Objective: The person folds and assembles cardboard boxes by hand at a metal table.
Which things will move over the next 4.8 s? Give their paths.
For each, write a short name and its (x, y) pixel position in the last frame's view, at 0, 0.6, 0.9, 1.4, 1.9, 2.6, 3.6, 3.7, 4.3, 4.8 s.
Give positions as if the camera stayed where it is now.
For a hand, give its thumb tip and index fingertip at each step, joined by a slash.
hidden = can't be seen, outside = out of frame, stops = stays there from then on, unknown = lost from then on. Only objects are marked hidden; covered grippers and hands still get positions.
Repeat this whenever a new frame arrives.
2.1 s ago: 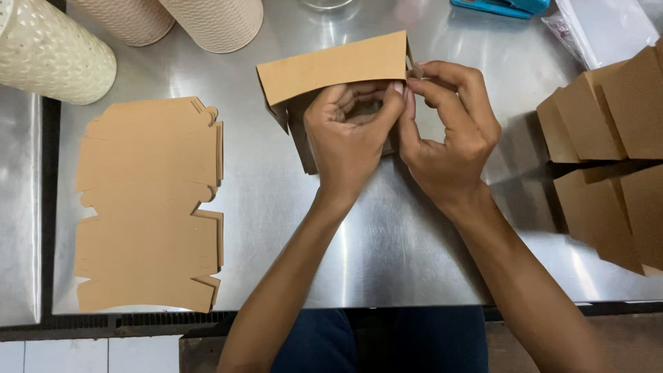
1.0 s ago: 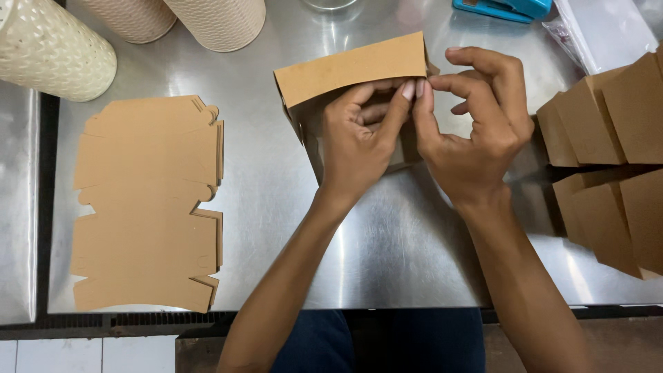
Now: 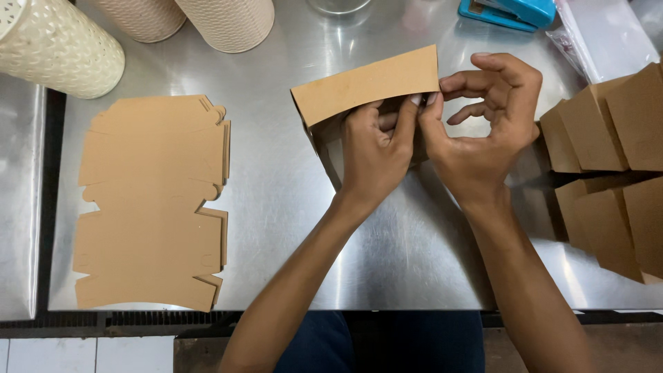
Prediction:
brown cardboard box: (366, 109) (365, 104) (380, 102) (423, 113) (408, 87) (428, 38) (409, 51) (413, 51) (412, 50) (407, 60)
left hand: (416, 96)/(421, 102) (413, 92)/(414, 82) (428, 114)/(422, 87) (429, 124)/(373, 30) (367, 87)/(343, 20) (393, 141)/(314, 20) (411, 150)/(323, 20) (414, 164)/(333, 24) (403, 150)/(306, 30) (431, 154)/(301, 29)
right hand: (437, 92)/(478, 64) (434, 83)/(434, 75) (451, 79)/(451, 81) (492, 76)/(493, 66) (466, 69)/(483, 46) (480, 54)/(487, 48) (450, 109)/(445, 82) (450, 100)/(439, 74) (487, 66)/(446, 63) (445, 96)/(436, 66)

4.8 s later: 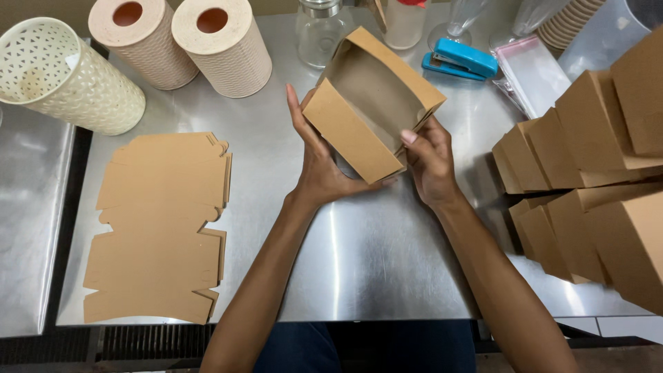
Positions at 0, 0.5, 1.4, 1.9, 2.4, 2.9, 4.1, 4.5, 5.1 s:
brown cardboard box: (373, 106) (361, 101) (357, 107) (359, 108) (405, 140) (449, 243) (465, 349) (456, 347) (444, 341)
left hand: (396, 178)/(289, 85) (374, 164)/(266, 81) (376, 156)/(313, 75) (378, 159)/(319, 72) (406, 207)/(352, 96) (417, 318)/(414, 193) outside/(438, 275) outside/(421, 265) outside/(422, 271)
right hand: (407, 132)/(400, 109) (420, 143)/(399, 123) (386, 153)/(385, 146) (382, 157)/(384, 153) (418, 191)/(427, 174) (456, 301)/(499, 219) outside/(507, 323) outside/(498, 320) outside/(493, 325)

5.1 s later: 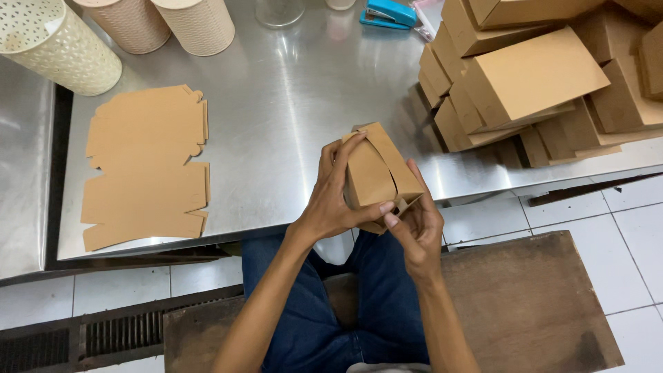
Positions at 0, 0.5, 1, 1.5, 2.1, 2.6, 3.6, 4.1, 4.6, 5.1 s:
brown cardboard box: (381, 174) (375, 172) (369, 177) (357, 221) (342, 218) (359, 223) (369, 228) (364, 226) (381, 239) (362, 264)
left hand: (391, 214)/(362, 132) (388, 218)/(346, 128) (386, 229)/(347, 150) (258, 210)/(290, 169) (307, 184)/(300, 157) (335, 200)/(327, 171) (356, 238)/(324, 183) (338, 221)/(308, 177) (365, 247)/(355, 197) (353, 233)/(353, 191)
right hand: (387, 213)/(414, 162) (381, 222)/(411, 164) (392, 201)/(401, 169) (412, 197)/(400, 175) (402, 204)/(402, 188) (395, 192)/(405, 180) (407, 184)/(405, 183) (404, 203)/(400, 178) (414, 188)/(414, 187) (367, 206)/(365, 209)

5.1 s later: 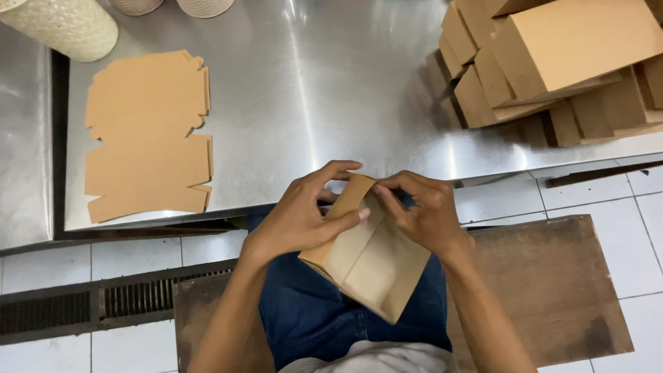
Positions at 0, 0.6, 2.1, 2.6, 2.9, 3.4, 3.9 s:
brown cardboard box: (368, 247) (363, 208) (376, 214) (382, 208) (406, 197) (385, 196) (363, 197)
left hand: (360, 215)/(361, 169) (311, 167)/(311, 147) (363, 230)/(358, 190) (384, 240)/(379, 183) (381, 278)/(351, 186) (389, 237)/(370, 184) (370, 219)/(315, 173)
right hand: (376, 185)/(374, 188) (419, 197)/(422, 153) (369, 229)/(415, 182) (381, 209)/(404, 169) (443, 172)/(422, 167) (423, 173)/(410, 163) (408, 188)/(399, 174)

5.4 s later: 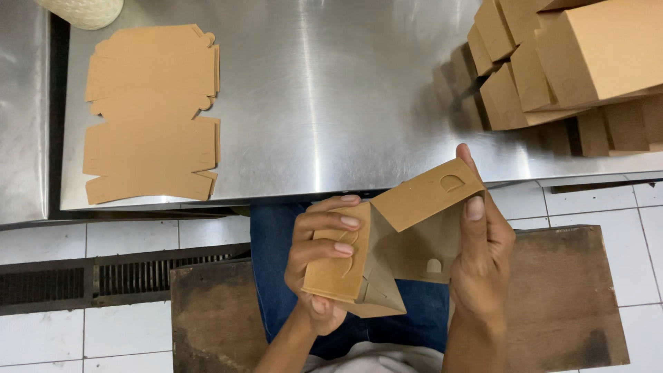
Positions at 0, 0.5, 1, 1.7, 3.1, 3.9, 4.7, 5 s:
brown cardboard box: (394, 238) (394, 238) (386, 229) (390, 213) (393, 197) (390, 193) stops
left hand: (315, 297)/(346, 252) (316, 291)/(353, 246) (348, 202)/(332, 169) (381, 271)/(354, 167) (386, 250)/(367, 163) (395, 244)/(371, 164) (394, 257)/(351, 148) (403, 245)/(364, 148)
right hand: (474, 198)/(460, 160) (471, 192)/(460, 151) (413, 218)/(431, 157) (428, 211)/(436, 150) (406, 235)/(418, 184) (403, 241)/(412, 193) (399, 242)/(458, 169) (383, 259)/(431, 189)

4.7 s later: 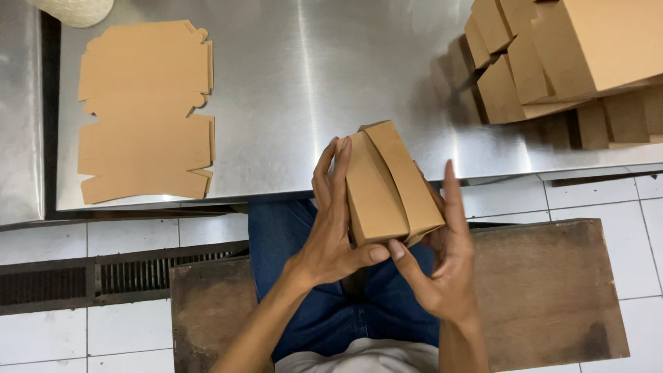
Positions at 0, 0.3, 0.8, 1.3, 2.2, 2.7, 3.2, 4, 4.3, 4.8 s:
brown cardboard box: (392, 186) (387, 188) (415, 204) (494, 187) outside outside outside hidden hidden hidden
left hand: (387, 255)/(344, 144) (396, 242)/(357, 143) (404, 234)/(336, 130) (471, 222)/(464, 153) outside outside (637, 112)/outside (228, 122)/(158, 77) (217, 97)/(163, 55) (205, 86)/(177, 60)
right hand: (394, 239)/(453, 164) (378, 256)/(425, 185) (418, 256)/(453, 190) (488, 227)/(512, 194) outside outside (657, 130)/outside (291, 104)/(304, 39) (282, 109)/(306, 64) (281, 102)/(302, 56)

